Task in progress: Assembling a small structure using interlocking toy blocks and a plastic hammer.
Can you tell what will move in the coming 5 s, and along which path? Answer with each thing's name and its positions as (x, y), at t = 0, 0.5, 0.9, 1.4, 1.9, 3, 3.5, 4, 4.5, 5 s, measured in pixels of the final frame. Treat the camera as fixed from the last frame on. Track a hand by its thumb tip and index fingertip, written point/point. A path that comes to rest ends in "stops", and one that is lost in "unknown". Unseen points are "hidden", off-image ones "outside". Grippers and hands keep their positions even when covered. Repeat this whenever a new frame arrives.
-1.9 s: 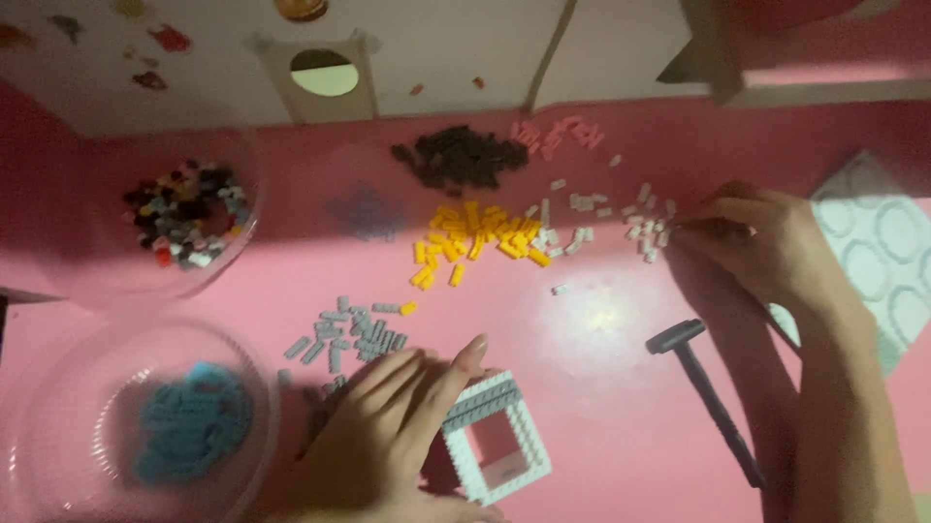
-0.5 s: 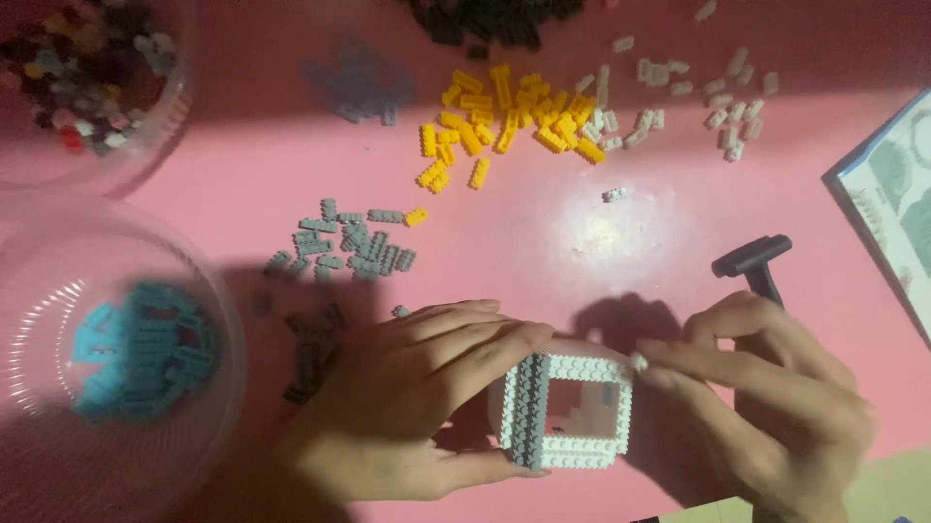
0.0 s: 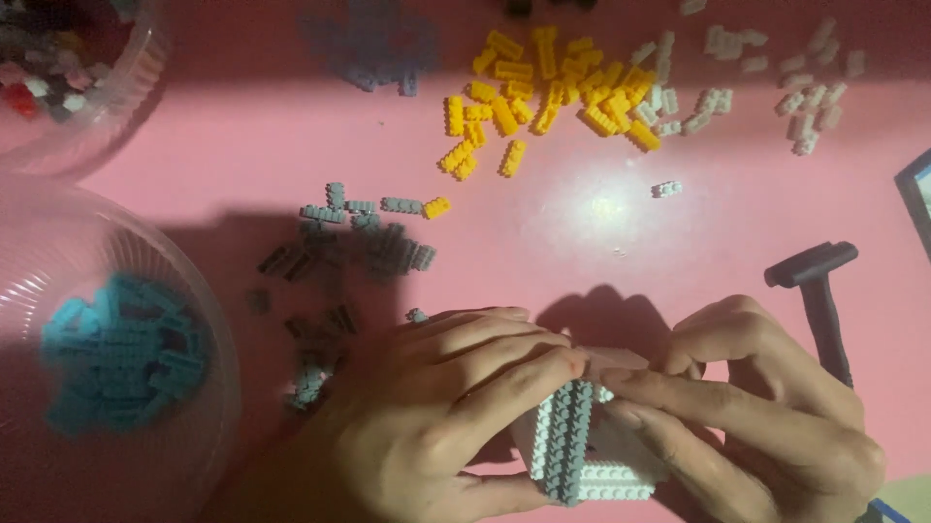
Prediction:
white and gray block structure: (589, 433) (585, 429) (583, 428) (586, 427) (587, 427) (584, 433) (583, 435) (573, 444) (595, 457) (596, 462)
left hand: (543, 503)/(562, 355) (549, 504)/(564, 350) (558, 508)/(564, 348) (556, 506)/(561, 350) (560, 508)/(559, 352) (551, 514)/(562, 356) (545, 501)/(561, 361) (536, 499)/(555, 367) (546, 509)/(556, 387) (555, 522)/(559, 391)
right hand: (614, 419)/(625, 372) (624, 413)/(632, 365) (620, 417)/(633, 371) (613, 418)/(623, 371) (614, 415)/(627, 374) (610, 400)/(625, 355) (626, 437)/(615, 372) (610, 435)/(611, 383) (728, 62)/(723, 35) (722, 94)/(711, 58)

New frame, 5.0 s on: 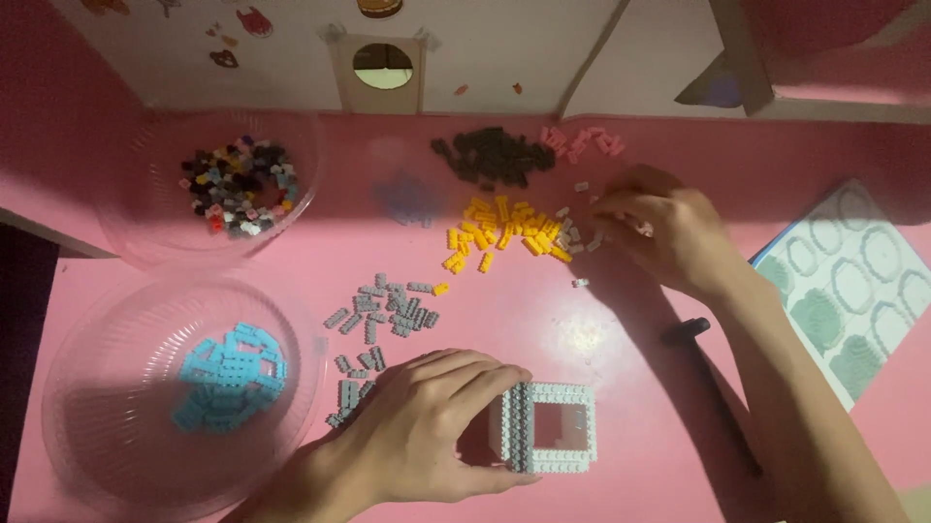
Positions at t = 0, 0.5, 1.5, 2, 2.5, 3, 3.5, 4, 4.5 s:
small white block: (598, 212) (606, 384) (575, 394) (569, 392) (571, 395) (572, 394) (569, 393) stops
right hand: (606, 224)/(596, 206) (628, 398)/(623, 377) (585, 404)/(584, 374) (577, 404)/(580, 370) (576, 402)/(578, 375) (580, 400)/(583, 374) (587, 403)/(575, 369) (574, 409)/(567, 374) (603, 390)/(590, 367)

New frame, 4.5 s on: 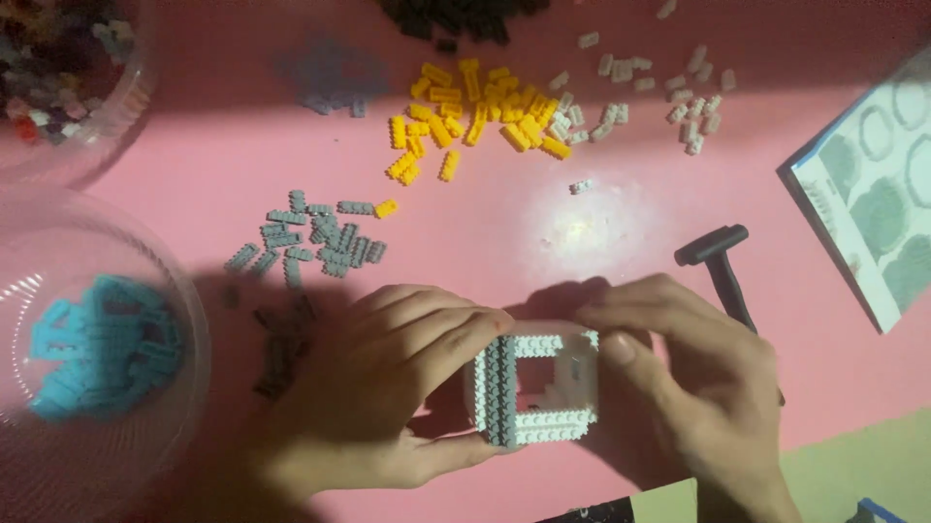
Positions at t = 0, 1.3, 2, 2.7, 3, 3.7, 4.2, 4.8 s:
white and gray block structure: (535, 386) (536, 382) (536, 394) (544, 394) (562, 401) (531, 368) (527, 352) (529, 348)
left hand: (492, 449)/(502, 325) (491, 447)/(504, 319) (505, 459)/(537, 347) (480, 400)/(530, 337) (522, 453)/(551, 341) (485, 403)/(513, 328) (471, 385)/(481, 341) (475, 376)/(503, 317)
right hand: (604, 342)/(586, 311) (625, 352)/(626, 347) (615, 118)/(608, 87) (771, 60)/(770, 37) (779, 81)/(773, 63) (83, 27)/(71, 37) (112, 57)/(106, 51) (83, 57)/(80, 47)

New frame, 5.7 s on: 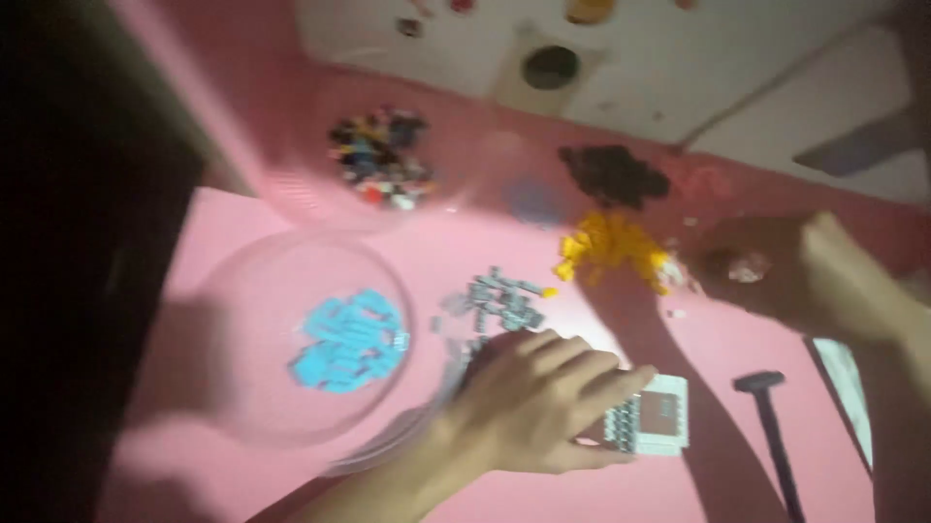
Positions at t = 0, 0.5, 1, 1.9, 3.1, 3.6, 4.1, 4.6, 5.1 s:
white and gray block structure: (646, 415) (669, 444) (675, 440) (686, 457) hidden (685, 428) (664, 457) (676, 444) (677, 443)
tiny gray block: (586, 220) (748, 300) (738, 307) stops
tiny white block: hidden hidden hidden hidden hidden hidden (573, 156) (720, 310) (703, 401)
left hand: (621, 465)/(639, 373) (640, 488)/(664, 397) (639, 480)/(662, 389) (654, 497)/(682, 409) (614, 439)/(613, 429) (607, 443)/(653, 413) (613, 472)/(655, 413) (638, 489)/(671, 394) (632, 488)/(668, 393)
right hand: (701, 276)/(700, 248) (768, 311)/(757, 284) (723, 448)/(721, 426) (765, 321)/(759, 296) (436, 175)/(425, 178) (426, 178)/(422, 171) (600, 166)/(594, 136) (741, 333)/(730, 307) (709, 417)/(718, 405)

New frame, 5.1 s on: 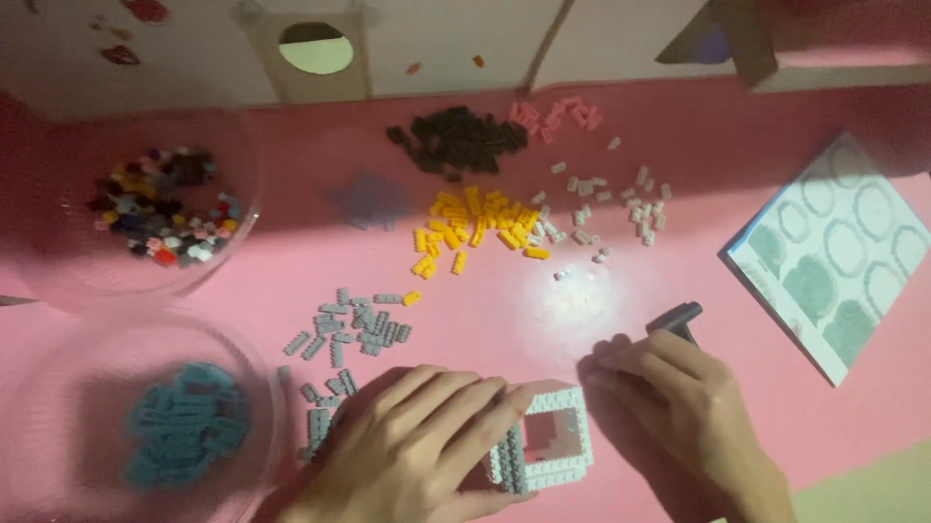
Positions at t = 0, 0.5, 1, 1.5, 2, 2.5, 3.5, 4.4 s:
tiny white block: (594, 362) (595, 369) (594, 387) (591, 391) (575, 403) (575, 396) (574, 395) hidden
right hand: (602, 378)/(608, 362) (612, 384)/(609, 355) (603, 401)/(601, 375) (609, 407)/(598, 379) (592, 418)/(596, 381) (583, 410)/(590, 372) (584, 408)/(589, 377) (617, 465)/(583, 404)

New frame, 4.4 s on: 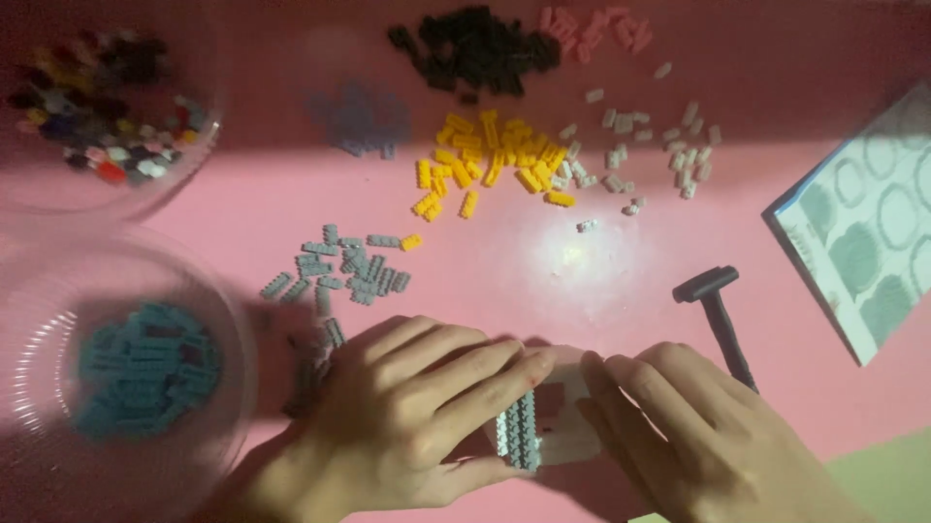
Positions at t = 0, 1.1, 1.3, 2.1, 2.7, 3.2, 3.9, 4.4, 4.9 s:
small white block: hidden (575, 375) (576, 371) (576, 369) (576, 368) (575, 371) (580, 373) (567, 361) (578, 356)
tiny white block: hidden (596, 374) (597, 370) (596, 368) (597, 368) (596, 370) (604, 373) (592, 359) (601, 355)
white three-stud block: (586, 225) (586, 225) (586, 225) (586, 225) (586, 225) (586, 225) (586, 225) (623, 389) (616, 406)
left hand: (517, 473)/(540, 351) (533, 470)/(519, 359) (529, 472)/(519, 356) (515, 475)/(517, 351) (518, 475)/(516, 349) (469, 447)/(510, 354) (525, 471)/(524, 365) (526, 468)/(511, 345) (539, 464)/(525, 343)
right hand: (633, 444)/(602, 377) (574, 485)/(598, 454) (563, 480)/(574, 436) (556, 490)/(557, 448) (544, 489)/(547, 451) (588, 484)/(572, 453) (617, 243)/(602, 210) (635, 403)/(641, 377) (634, 425)/(637, 399)

